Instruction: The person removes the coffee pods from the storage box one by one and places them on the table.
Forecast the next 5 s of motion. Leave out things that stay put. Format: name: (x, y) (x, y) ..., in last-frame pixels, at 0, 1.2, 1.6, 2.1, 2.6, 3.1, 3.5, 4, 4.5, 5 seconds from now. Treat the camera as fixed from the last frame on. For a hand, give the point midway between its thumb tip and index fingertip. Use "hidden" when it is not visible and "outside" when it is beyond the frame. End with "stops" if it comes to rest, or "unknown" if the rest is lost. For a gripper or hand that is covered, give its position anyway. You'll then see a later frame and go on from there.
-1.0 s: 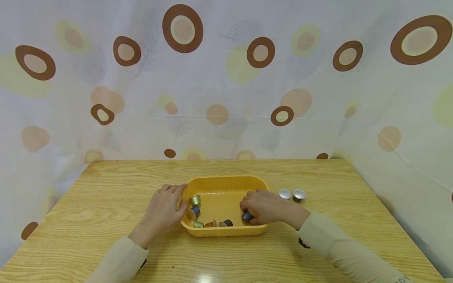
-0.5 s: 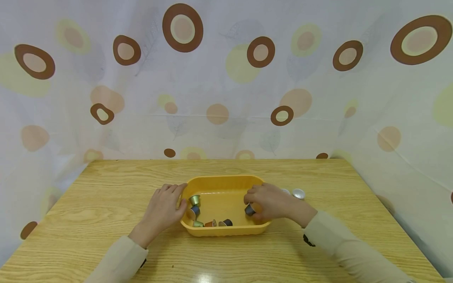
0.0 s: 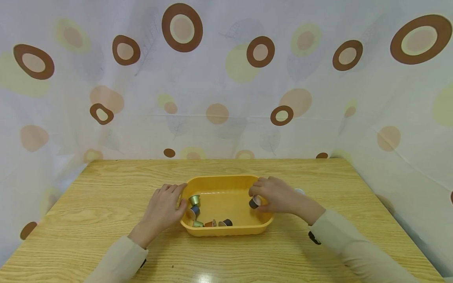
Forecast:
dark coffee pod with silver lid: (255, 202) (276, 186) (287, 188) (300, 187) (310, 186) (312, 191) stops
right hand: (258, 202) (275, 186) (285, 187) (299, 188) (308, 187) (310, 190) (310, 193) (310, 194) (309, 193) (307, 188)

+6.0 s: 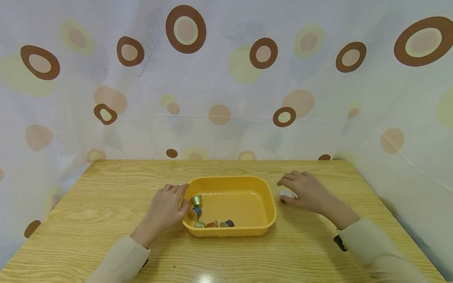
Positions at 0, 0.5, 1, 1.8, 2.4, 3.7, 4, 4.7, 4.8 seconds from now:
right hand: (282, 190) (267, 195) (255, 203) (241, 211) (233, 216) (230, 220) (231, 221) (229, 216) (229, 214)

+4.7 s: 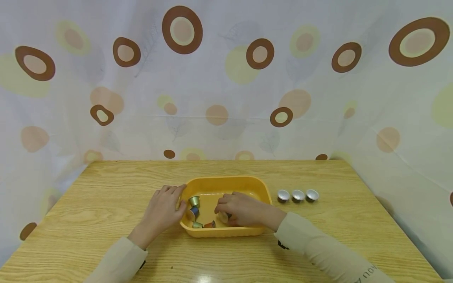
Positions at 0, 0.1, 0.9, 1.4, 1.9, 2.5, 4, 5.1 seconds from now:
dark coffee pod with silver lid: (225, 217) (225, 216) (235, 210) (241, 205) (249, 200) (264, 191) (284, 205) (286, 209)
right hand: (227, 216) (227, 214) (235, 210) (243, 204) (251, 199) (264, 191) (284, 203) (285, 206)

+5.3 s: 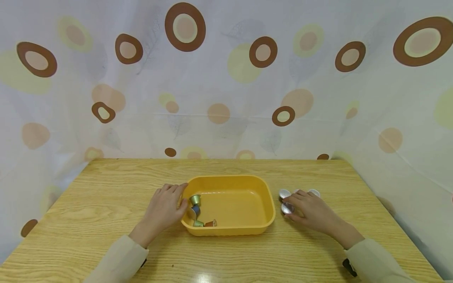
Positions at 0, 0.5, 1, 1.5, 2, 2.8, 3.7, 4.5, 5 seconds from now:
right hand: (287, 206) (288, 207) (289, 204) (283, 197) (270, 194) (244, 201) (223, 212) (217, 216) (217, 217)

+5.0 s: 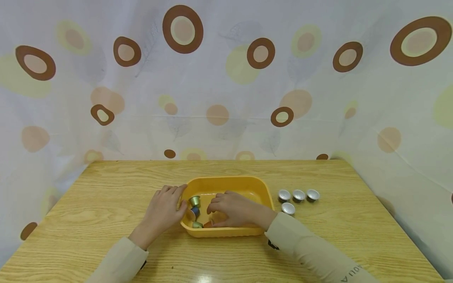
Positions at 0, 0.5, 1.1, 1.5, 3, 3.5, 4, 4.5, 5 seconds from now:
orange coffee pod with silver lid: (209, 225) (209, 224) (209, 224) (211, 223) (234, 211) (244, 206) (255, 199) (268, 195) (280, 195)
right hand: (216, 218) (217, 219) (218, 219) (219, 218) (237, 212) (246, 206) (257, 200) (268, 195) (280, 195)

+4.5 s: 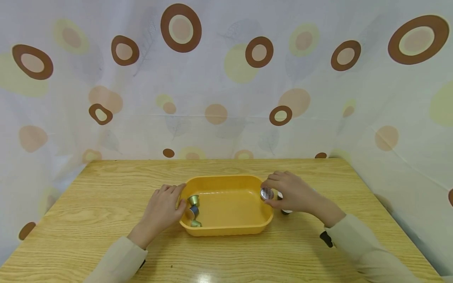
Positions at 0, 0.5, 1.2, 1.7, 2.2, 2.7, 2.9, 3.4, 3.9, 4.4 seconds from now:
orange coffee pod with silver lid: (267, 193) (279, 194) (293, 199) (300, 202) (301, 205) stops
right hand: (267, 194) (279, 194) (292, 198) (300, 200) (301, 204) (301, 205) (302, 205) (303, 205) (302, 204) (293, 198)

